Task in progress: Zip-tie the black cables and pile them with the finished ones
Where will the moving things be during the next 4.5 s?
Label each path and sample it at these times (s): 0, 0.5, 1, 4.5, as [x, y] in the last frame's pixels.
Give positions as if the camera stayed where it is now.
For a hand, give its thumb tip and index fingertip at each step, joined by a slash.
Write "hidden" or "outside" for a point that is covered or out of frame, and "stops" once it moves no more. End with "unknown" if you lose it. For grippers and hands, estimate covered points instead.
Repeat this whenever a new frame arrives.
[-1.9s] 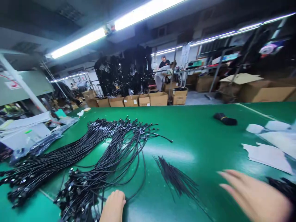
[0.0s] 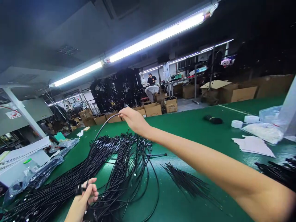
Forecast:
black cable: [99, 131] [151, 131] [224, 215] [207, 221]
right hand: [122, 115]/[119, 118] [160, 122]/[159, 123] outside outside/[216, 199]

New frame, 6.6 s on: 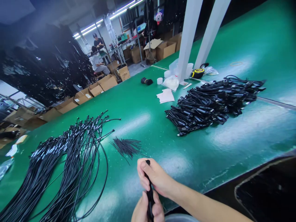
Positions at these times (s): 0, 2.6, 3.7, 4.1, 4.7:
black cable: [150, 194] [129, 175] [148, 177] [141, 163] [134, 173]
left hand: [143, 189]/[155, 200] [126, 184]/[132, 176] unknown
right hand: [140, 161]/[141, 174] [144, 169]/[143, 173] [138, 195]/[138, 194] [130, 193]/[132, 187] [134, 171]/[140, 177]

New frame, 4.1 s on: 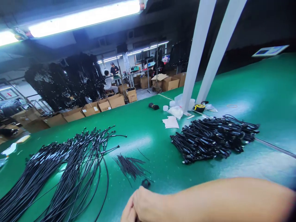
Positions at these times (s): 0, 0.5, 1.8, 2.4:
black cable: [145, 186] [139, 193] [130, 204] [123, 207]
left hand: [137, 199]/[138, 193] [136, 197]/[142, 201] [124, 197]/[127, 191] [119, 191]/[124, 189]
right hand: [131, 220]/[133, 213] [139, 191]/[144, 200] [138, 210]/[146, 216] outside/[129, 221]

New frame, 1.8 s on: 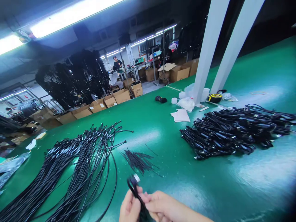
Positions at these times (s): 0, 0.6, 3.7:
black cable: [139, 199] [132, 201] hidden
left hand: [133, 192]/[135, 186] [127, 185]/[132, 184] [71, 208]/[70, 198]
right hand: [147, 205]/[156, 211] [142, 221]/[138, 214] [144, 156]/[146, 157]

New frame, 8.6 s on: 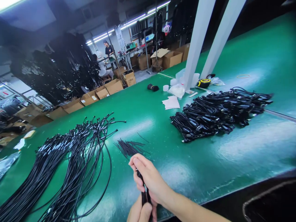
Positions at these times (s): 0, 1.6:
black cable: [145, 192] [151, 191]
right hand: [133, 157]/[131, 166] [146, 164]/[149, 178]

